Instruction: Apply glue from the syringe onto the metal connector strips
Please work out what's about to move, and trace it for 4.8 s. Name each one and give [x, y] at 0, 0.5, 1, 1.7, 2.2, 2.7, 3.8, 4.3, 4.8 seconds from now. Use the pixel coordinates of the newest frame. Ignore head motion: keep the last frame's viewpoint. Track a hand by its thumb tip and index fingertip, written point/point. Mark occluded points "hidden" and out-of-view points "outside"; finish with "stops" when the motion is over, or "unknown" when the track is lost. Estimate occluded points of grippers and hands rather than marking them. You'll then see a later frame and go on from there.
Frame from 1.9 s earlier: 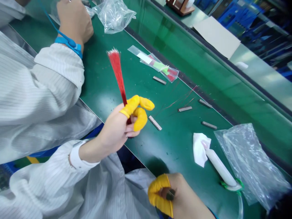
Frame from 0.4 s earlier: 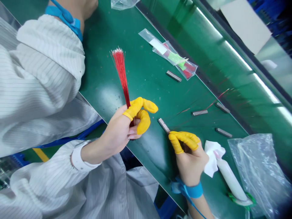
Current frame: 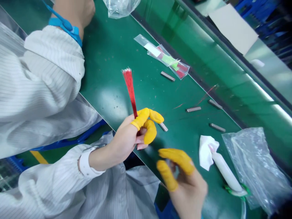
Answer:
bundle of red wires: [133, 102] [140, 114] [137, 109] [146, 118] [149, 121] [128, 99] [124, 99] [126, 101] [125, 107]
left hand: [151, 110]/[158, 124] [170, 122]/[162, 141] [173, 119]/[160, 138] [175, 130]/[173, 146] [185, 135]/[170, 149] [151, 110]/[150, 126] [144, 106]/[145, 121] [149, 107]/[147, 123] [143, 112]/[146, 127]
right hand: [157, 159]/[163, 151] [144, 169]/[147, 175] [143, 186]/[141, 175] [141, 189]/[140, 174] [145, 197]/[149, 194] [194, 191]/[192, 194] [171, 136]/[172, 136] [168, 136]/[170, 135] [178, 145]/[180, 140]

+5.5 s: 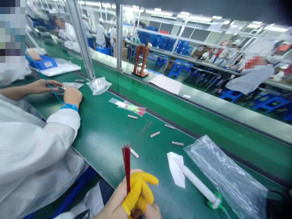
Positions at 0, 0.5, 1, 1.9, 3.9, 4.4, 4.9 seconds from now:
bundle of red wires: [128, 176] [115, 170] [105, 166] hidden [136, 163] [161, 160] [125, 106]
metal connector strip: [134, 152] [134, 152] [134, 152] [123, 141] [95, 105] stops

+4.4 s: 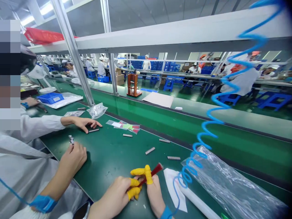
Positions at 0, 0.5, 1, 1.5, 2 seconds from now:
bundle of red wires: [148, 176] [119, 127] [120, 126] [119, 129] [119, 129]
metal connector strip: [128, 135] [128, 135] [128, 135] [128, 138] [128, 141]
left hand: [138, 193]/[138, 195] [119, 131]/[116, 129] [127, 137]/[128, 131] unknown
right hand: [147, 167]/[134, 173] [142, 168]/[136, 165] [139, 169]/[134, 165] [136, 170]/[133, 164] [136, 169]/[132, 167]

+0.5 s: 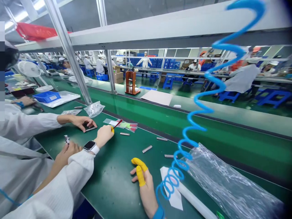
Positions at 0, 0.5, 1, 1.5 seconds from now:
left hand: [116, 129]/[113, 127] [124, 135]/[126, 129] unknown
right hand: [138, 167]/[132, 163] [135, 168]/[131, 164] [132, 169]/[129, 163] [132, 168]/[128, 165]

